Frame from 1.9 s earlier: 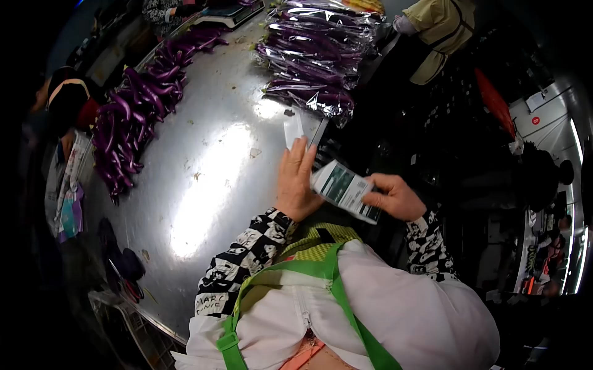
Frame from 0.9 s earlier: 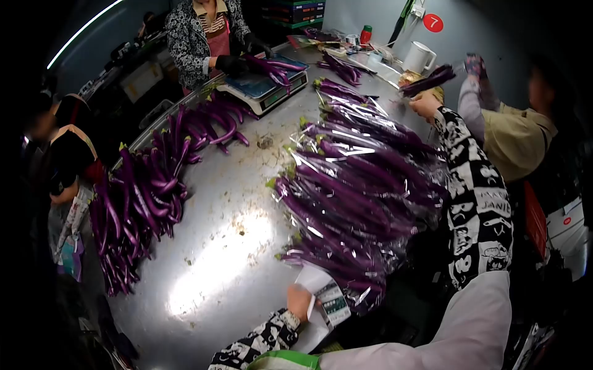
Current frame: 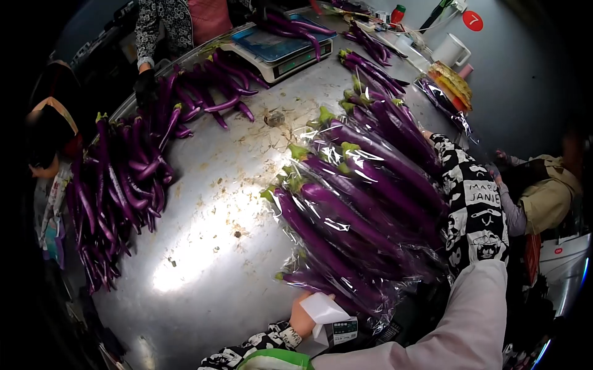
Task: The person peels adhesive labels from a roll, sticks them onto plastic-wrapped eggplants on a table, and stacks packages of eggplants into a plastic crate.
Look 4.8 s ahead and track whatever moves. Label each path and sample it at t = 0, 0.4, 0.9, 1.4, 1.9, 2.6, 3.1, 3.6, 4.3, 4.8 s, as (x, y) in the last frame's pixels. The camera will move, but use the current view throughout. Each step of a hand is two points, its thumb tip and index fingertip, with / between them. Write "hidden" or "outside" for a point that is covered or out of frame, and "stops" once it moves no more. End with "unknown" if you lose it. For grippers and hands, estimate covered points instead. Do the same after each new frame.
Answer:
strip of adhesive labels: (332, 320) (289, 356) outside outside outside outside outside outside outside outside
wrapped pack of curved eggplants: (326, 287) (326, 287) (326, 287) (212, 355) (186, 363) outside outside outside outside outside
left hand: (328, 302)/(324, 299) (288, 340)/(282, 341) (243, 366)/(241, 365) outside outside outside outside outside outside outside
right hand: (409, 126)/(419, 129) (390, 147)/(401, 149) (362, 166)/(378, 168) outside outside/(181, 365) outside outside outside (184, 368)/(184, 359) outside

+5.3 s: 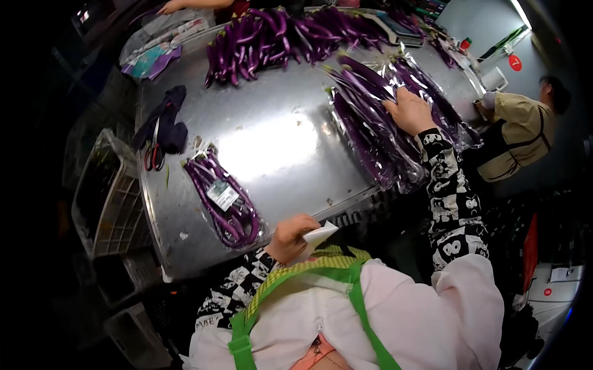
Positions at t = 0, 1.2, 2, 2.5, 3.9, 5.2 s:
strip of adhesive labels: (318, 236) (307, 214) (321, 245) (321, 220) (317, 211) (318, 210)
wrapped eggplant pack: (382, 97) (280, 158) (247, 170) (241, 170) stops
wrapped eggplant pack: hidden hidden hidden (380, 127) (272, 175) (272, 175)
left hand: (315, 231)/(315, 222) (305, 197)/(302, 193) (317, 241)/(307, 241) (317, 212)/(314, 213) (309, 195)/(302, 175) (322, 207)/(320, 202)
right hand: (385, 102)/(400, 101) (310, 199)/(305, 190) (244, 173)/(246, 148) (398, 142)/(401, 134) (322, 194)/(316, 190) (360, 165)/(369, 145)

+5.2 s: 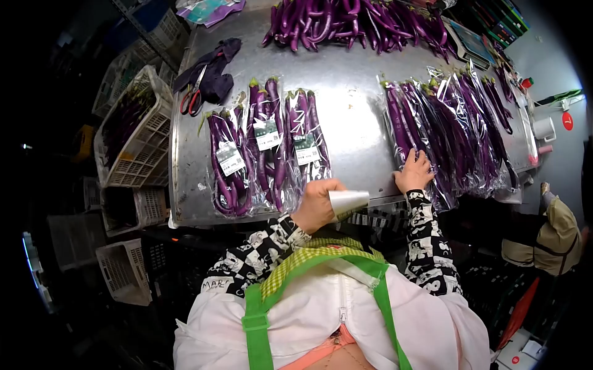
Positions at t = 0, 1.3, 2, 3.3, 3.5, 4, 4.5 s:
strip of adhesive labels: (347, 203) (372, 204) (350, 229) (394, 203) (390, 196) (389, 199) (390, 222)
wrapped eggplant pack: (408, 129) (382, 144) (377, 150) (365, 142) stops
wrapped eggplant pack: hidden hidden hidden (378, 135) (392, 140) (392, 140) (372, 153)
left hand: (352, 201)/(352, 196) (376, 194)/(378, 187) (344, 229)/(341, 225) (392, 199)/(395, 198) (389, 184)/(386, 188) (387, 187)/(382, 191) (390, 216)/(386, 213)
right hand: (399, 169)/(413, 152) (382, 198)/(379, 188) (372, 139)/(378, 125) (383, 155)/(398, 150) (413, 159)/(406, 150) (402, 183)/(402, 179) (367, 139)/(368, 130)

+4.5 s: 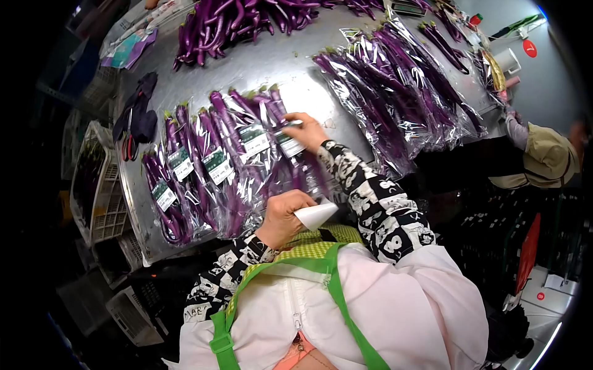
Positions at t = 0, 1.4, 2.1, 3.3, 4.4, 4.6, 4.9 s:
strip of adhesive labels: (316, 216) (329, 183) (308, 214) (331, 209) (335, 175) (334, 174) (330, 177)
wrapped eggplant pack: (290, 143) (255, 143) stops
wrapped eggplant pack: hidden (325, 128) (325, 133) (290, 142) stops
wrapped eggplant pack: hidden hidden hidden (413, 88) (328, 125) stops
left hand: (315, 209)/(309, 207) (324, 170)/(317, 179) (305, 214)/(298, 212) (338, 201)/(337, 196) (334, 166)/(335, 159) (333, 162)/(333, 162) (328, 167)/(324, 170)
right hand: (282, 131)/(283, 120) (338, 173)/(334, 164) (314, 132)/(341, 103) (417, 89)/(428, 84) (349, 149)/(343, 142) (342, 167)/(336, 156) (340, 163)/(336, 156)

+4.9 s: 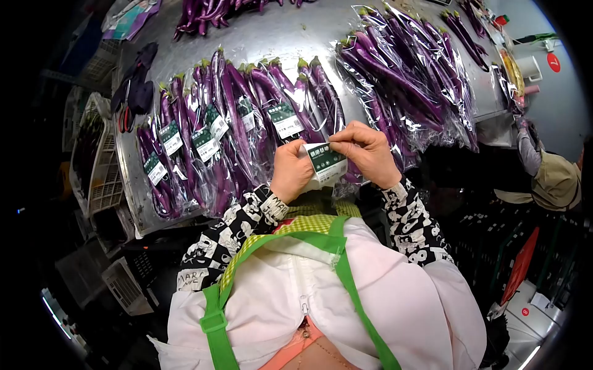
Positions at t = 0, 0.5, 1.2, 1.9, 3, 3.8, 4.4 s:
strip of adhesive labels: (323, 163) (301, 192) (348, 244) (346, 206) (326, 178) (326, 204) (352, 227)
wrapped eggplant pack: (284, 120) (284, 120) (285, 89) (259, 108) stops
wrapped eggplant pack: (325, 104) (328, 123) (309, 100) (295, 116) stops
wrapped eggplant pack: hidden hidden hidden (380, 89) (333, 123) stops
wrapped eggplant pack: hidden hidden hidden hidden (376, 104) (373, 95) (351, 98)
left hand: (323, 151)/(319, 154) (293, 183)/(290, 181) (346, 249)/(355, 238) (354, 207)/(354, 198) (328, 173)/(325, 171) (330, 205)/(326, 196) (353, 229)/(350, 222)
right hand: (335, 149)/(332, 141) (325, 108)/(336, 87) (292, 70)/(298, 82) (378, 86)/(396, 88) (353, 149)/(351, 144) (374, 118)/(384, 106) (367, 117)/(372, 102)

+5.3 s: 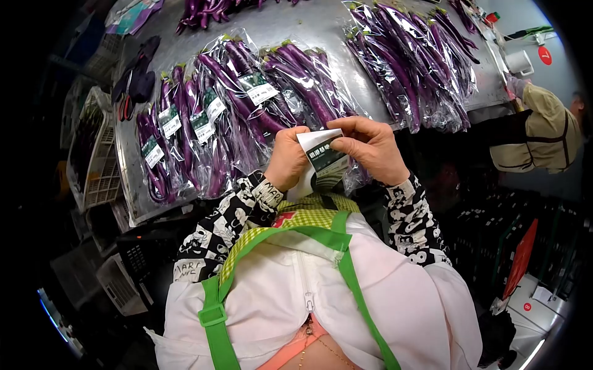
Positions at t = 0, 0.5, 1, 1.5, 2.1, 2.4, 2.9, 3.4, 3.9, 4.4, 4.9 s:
strip of adhesive labels: (321, 155) (320, 158) (310, 165) (322, 182) (364, 166) (443, 153) (428, 123) (385, 108) hidden hidden hidden
wrapped eggplant pack: (320, 97) (320, 97) (320, 97) (320, 97) (332, 95) (371, 64) (371, 64) (371, 64) (354, 58) (359, 48) (351, 38)
left hand: (325, 139)/(319, 144) (328, 145)/(321, 139) (318, 146)/(312, 148) (314, 188)/(311, 182) (374, 162)/(372, 156) (457, 130)/(452, 123) (395, 83)/(393, 76) (345, 74)/(343, 71) (336, 80)/(322, 65) (319, 76)/(320, 84) (253, 75)/(293, 67)
right hand: (335, 144)/(329, 126) (332, 144)/(328, 131) (336, 124)/(334, 121) (337, 52)/(335, 53) (335, 85)/(348, 87) (443, 116)/(405, 112) (482, 131)/(492, 129) (418, 36)/(430, 42) (379, 77)/(392, 69) (338, 102)/(346, 109) (318, 107)/(337, 88)

